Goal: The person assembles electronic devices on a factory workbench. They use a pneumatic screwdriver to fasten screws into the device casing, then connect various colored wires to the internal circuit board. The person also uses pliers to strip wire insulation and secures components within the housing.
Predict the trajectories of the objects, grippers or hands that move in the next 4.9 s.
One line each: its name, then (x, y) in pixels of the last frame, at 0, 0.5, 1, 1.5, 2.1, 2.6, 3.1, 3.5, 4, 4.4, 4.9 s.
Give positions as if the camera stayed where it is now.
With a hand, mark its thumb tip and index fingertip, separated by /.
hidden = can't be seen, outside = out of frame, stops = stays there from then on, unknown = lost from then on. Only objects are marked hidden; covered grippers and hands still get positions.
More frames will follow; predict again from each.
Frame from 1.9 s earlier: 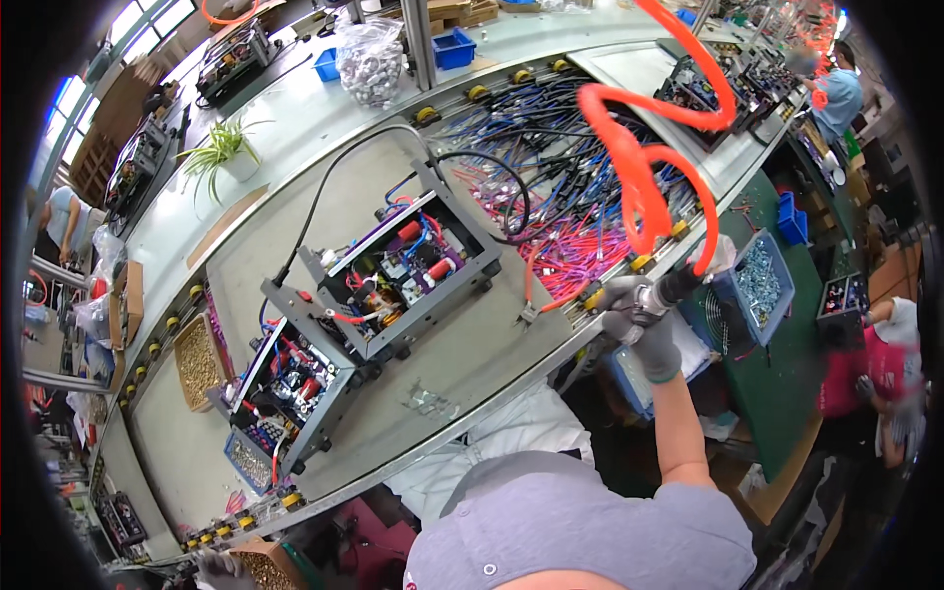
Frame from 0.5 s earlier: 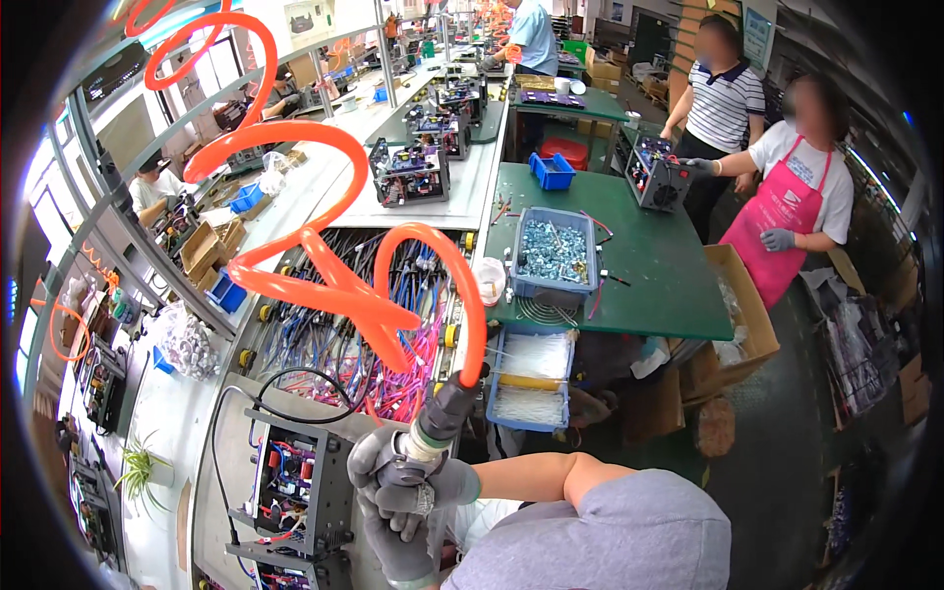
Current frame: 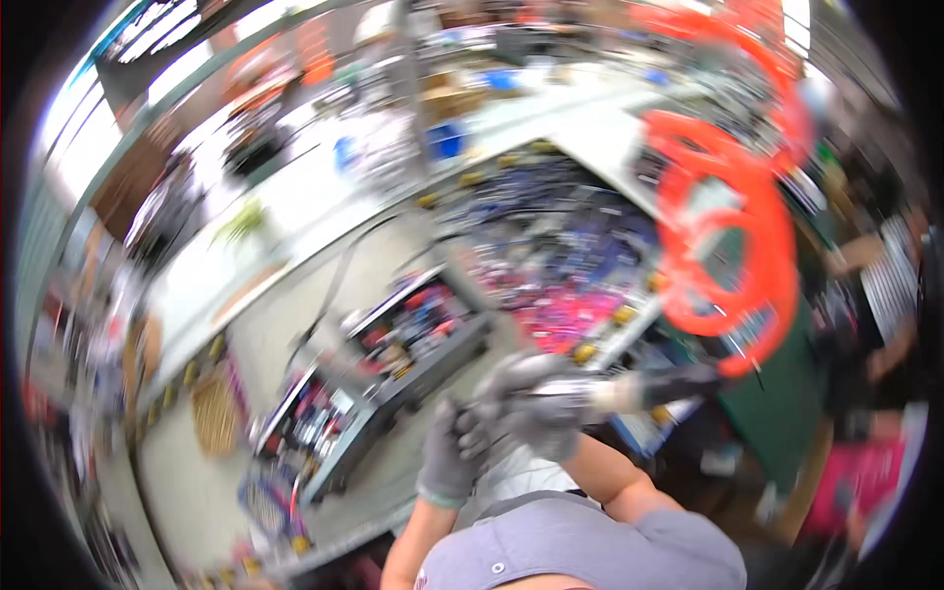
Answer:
pneumatic screwdriver: (575, 395) (399, 346) (338, 374) (340, 370) (339, 370) (283, 351) (273, 379) (240, 405) (297, 375) (416, 434) (422, 435)
left hand: (444, 399)/(458, 421) (378, 460)/(428, 455) (280, 431)/(277, 424) (310, 452)/(305, 453) (303, 447)/(295, 441) (297, 446)/(290, 439) (297, 444)/(283, 436) (288, 439)/(278, 432) (358, 529)/(378, 526) (385, 479)/(403, 483) (385, 475)/(413, 476)
right hand: (515, 399)/(485, 388) (398, 340)/(373, 315) (328, 377)/(314, 369) (327, 375)/(314, 366) (329, 381)/(314, 369) (256, 390)/(251, 356) (251, 415)/(243, 389) (232, 436)/(224, 413) (268, 445)/(254, 411) (415, 464)/(386, 403) (421, 463)/(389, 422)

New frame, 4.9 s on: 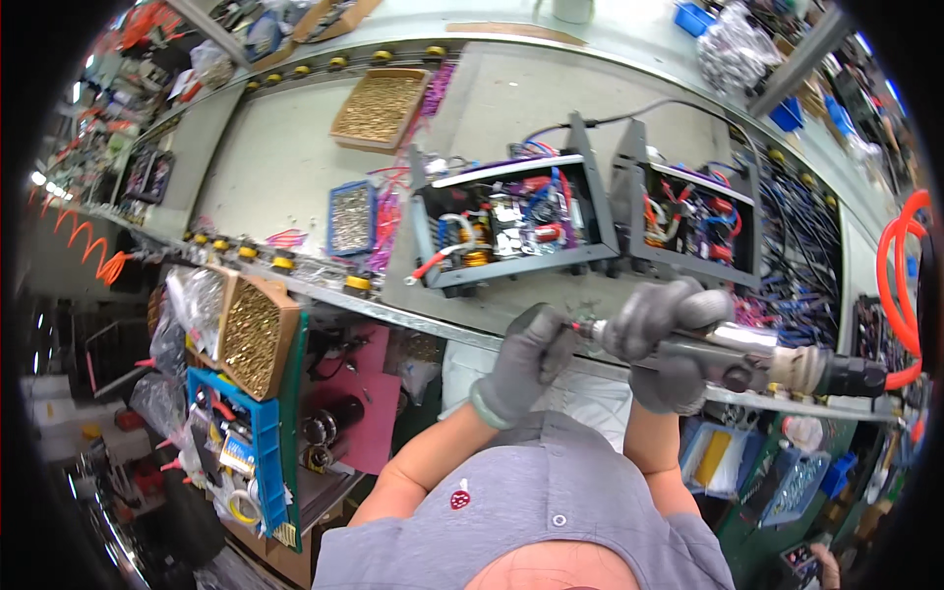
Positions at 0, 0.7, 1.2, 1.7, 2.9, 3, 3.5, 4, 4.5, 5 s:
pneumatic screwdriver: (715, 354) (715, 318) (725, 319) (729, 302) (633, 236) (587, 223) (531, 204) (740, 322) (792, 417) (788, 435)
left hand: (547, 309)/(566, 333) (436, 278)/(420, 259) (474, 219)/(455, 223) (468, 247)/(455, 241) (479, 257)/(470, 255) (487, 259)/(481, 248) (463, 213)/(461, 182) (538, 325)/(542, 345) (680, 298)/(680, 330) (718, 316)/(710, 344)
right hand: (685, 376)/(685, 301) (737, 309)/(736, 246) (727, 308)/(729, 254) (718, 302)/(719, 228) (532, 235)/(553, 196) (483, 239)/(493, 205) (458, 238)/(469, 173) (679, 302)/(692, 282) (794, 394)/(803, 371) (785, 413)/(806, 387)

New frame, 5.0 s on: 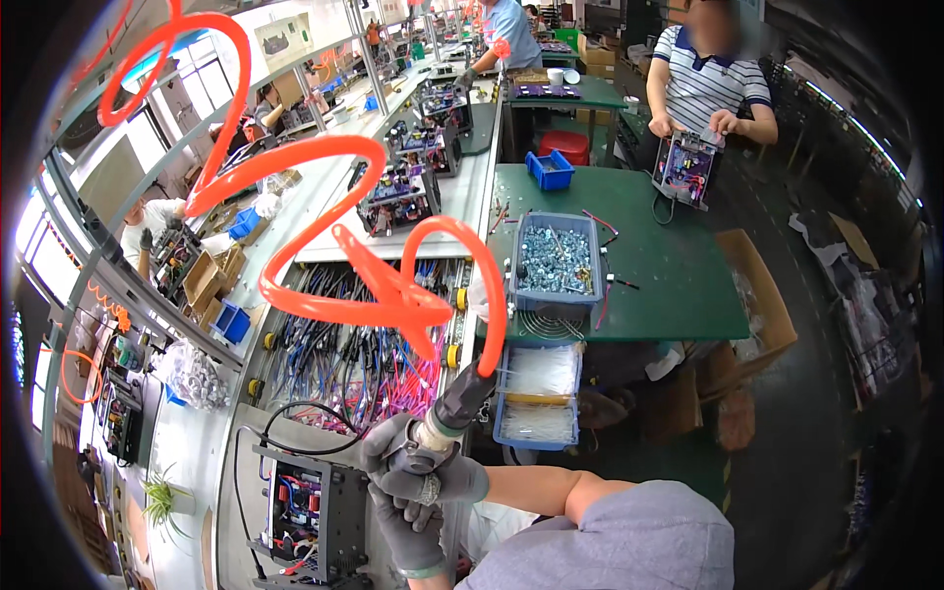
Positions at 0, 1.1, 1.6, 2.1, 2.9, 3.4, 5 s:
pneumatic screwdriver: (423, 447) (412, 429) (378, 448) (378, 447) (264, 435) (262, 459) (325, 508)
left hand: (369, 485)/(392, 494) (290, 522)/(283, 515) (294, 520)/(294, 519) (305, 533)/(295, 528) (300, 533)/(302, 519) (303, 533)/(306, 519) (415, 563)/(416, 546)
right hand: (385, 488)/(369, 448) (397, 443)/(381, 411) (363, 467)/(350, 438) (361, 470)/(350, 445) (244, 464)/(243, 444) (248, 493)/(236, 467) (310, 564)/(301, 540)

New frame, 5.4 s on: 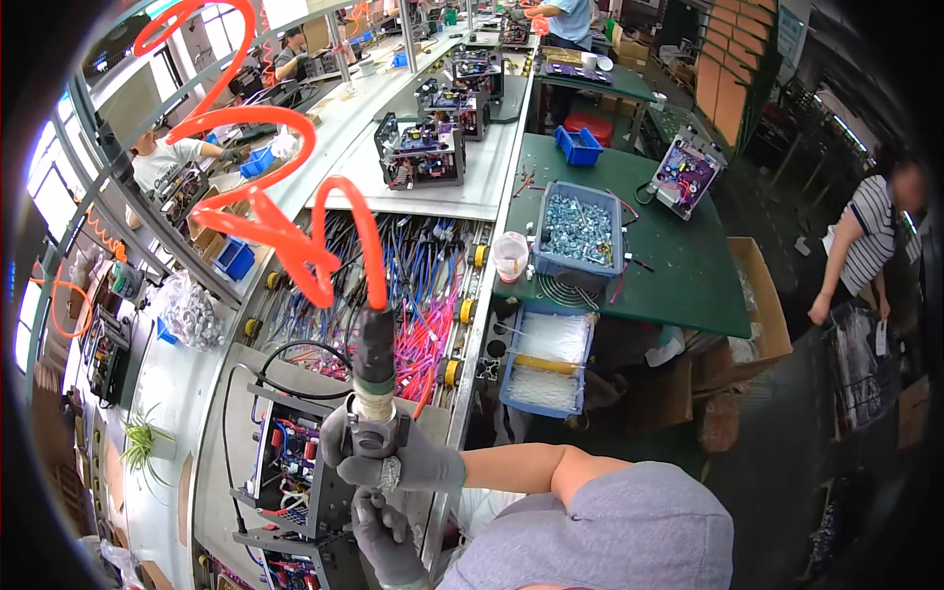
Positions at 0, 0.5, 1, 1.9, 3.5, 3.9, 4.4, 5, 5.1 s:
pneumatic screwdriver: (372, 428) (378, 431) (394, 403) (371, 400) (256, 455) (283, 452) (285, 493) (309, 428) (323, 417)
open black electronic device chassis: (302, 563) (302, 563) (302, 563) (302, 563) (302, 563) (302, 563) (289, 576) outside outside
open black electronic device chassis: (295, 460) (295, 460) (295, 460) (295, 460) (295, 460) (295, 460) (296, 459) (252, 466) (252, 466)
left hand: (351, 499)/(367, 489) (342, 506)/(370, 503) (283, 524)/(273, 518) (302, 486)/(290, 493) (323, 482)/(321, 478) outside outside outside (306, 588)/outside
right hand: (342, 478)/(330, 445) (340, 477)/(325, 445) (384, 430)/(351, 380) (353, 411)/(335, 377) (263, 499)/(243, 477) (274, 470)/(262, 460) (252, 480)/(258, 488) (285, 420)/(273, 420) (293, 400)/(281, 398)

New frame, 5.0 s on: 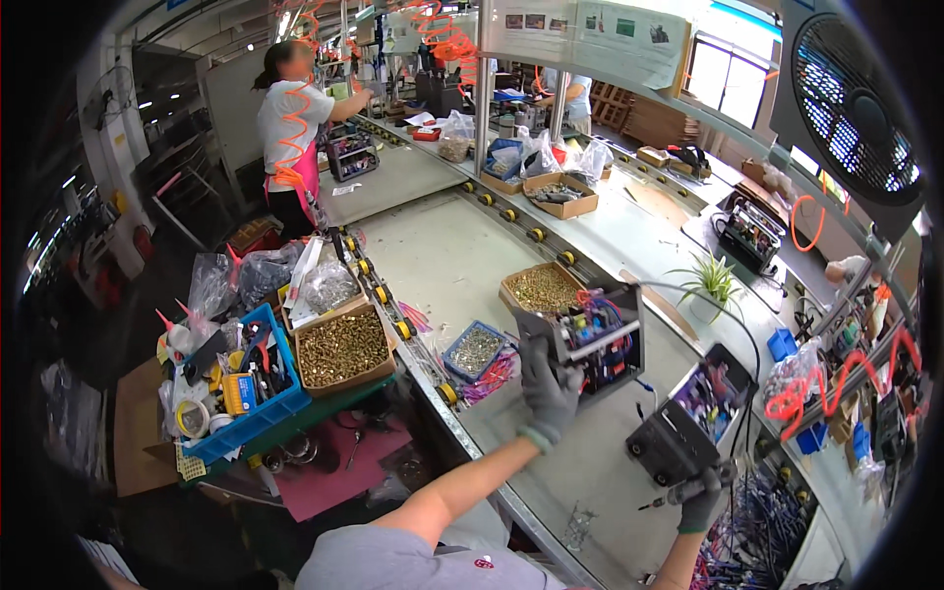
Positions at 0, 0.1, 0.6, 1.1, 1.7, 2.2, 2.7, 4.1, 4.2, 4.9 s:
pneumatic screwdriver: (690, 490) (689, 503) (695, 510) (687, 510) (570, 549) (535, 542) (556, 558) (563, 552) (568, 550) (559, 537)
open black electronic device chassis: (590, 342) (596, 356) (611, 393) (639, 371) stops
left hand: (574, 371)/(544, 340) (584, 412)/(566, 379) (570, 418)/(556, 381) (624, 425)/(601, 382) (454, 358)/(455, 354) (466, 337)/(471, 332) (505, 349)/(502, 343) (607, 450)/(604, 458) (608, 458)/(605, 467) (571, 446)/(559, 458)
right hand: (708, 474)/(710, 459) (717, 486)/(719, 472) (722, 490)/(717, 482) (691, 490)/(695, 479) (560, 582)/(584, 524) (530, 538)/(536, 513) (572, 549)/(577, 532) (552, 554)/(595, 523) (553, 557)/(603, 531) (533, 556)/(575, 509)

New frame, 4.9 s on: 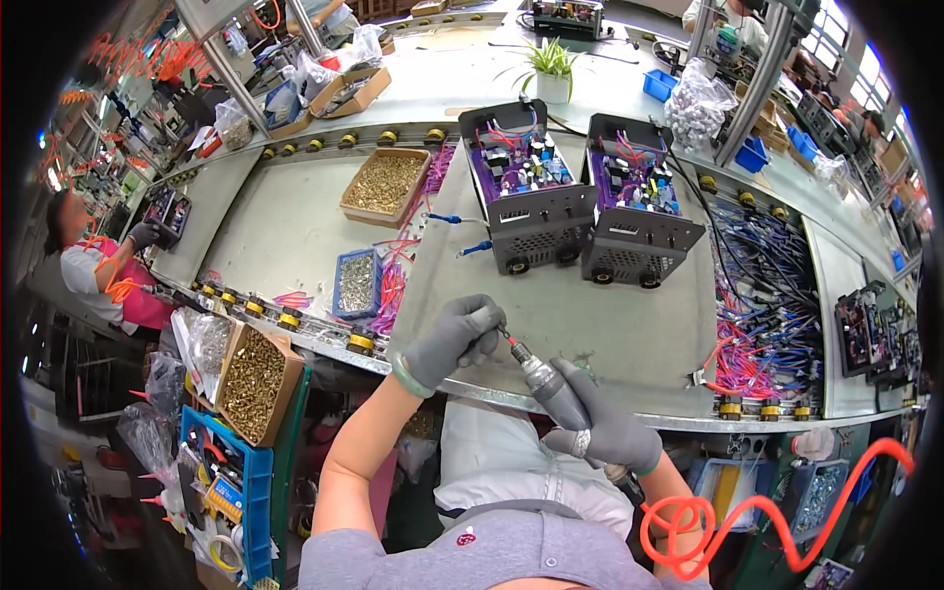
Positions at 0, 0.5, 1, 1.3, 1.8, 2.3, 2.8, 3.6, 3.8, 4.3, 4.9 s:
pneumatic screwdriver: (563, 404) (549, 455) (561, 433) (562, 430) (564, 409) (576, 396) (544, 364) (523, 356) (512, 350) (580, 418) (570, 418)
open black electronic device chassis: (527, 184) (527, 184) (527, 184) (527, 184) (527, 184) (515, 182) (522, 195) (519, 192) (516, 191) (474, 190) (478, 202)
left hand: (500, 305)/(499, 324) (493, 366)/(492, 383) (499, 334)/(505, 356) (506, 331)/(510, 352) (496, 286)/(500, 289) (490, 228)/(485, 215) (481, 224)/(499, 223) (477, 219)/(500, 219) (475, 220)/(499, 219) (421, 196)/(440, 191) (463, 305)/(465, 293)
right hand: (552, 443)/(557, 363) (542, 483)/(545, 415) (551, 461)/(556, 396) (550, 458)/(558, 396) (556, 427)/(547, 386) (571, 408)/(561, 357) (534, 357)/(526, 339) (517, 338)/(506, 324) (508, 335)/(498, 321) (568, 423)/(555, 395) (564, 411)/(547, 396)

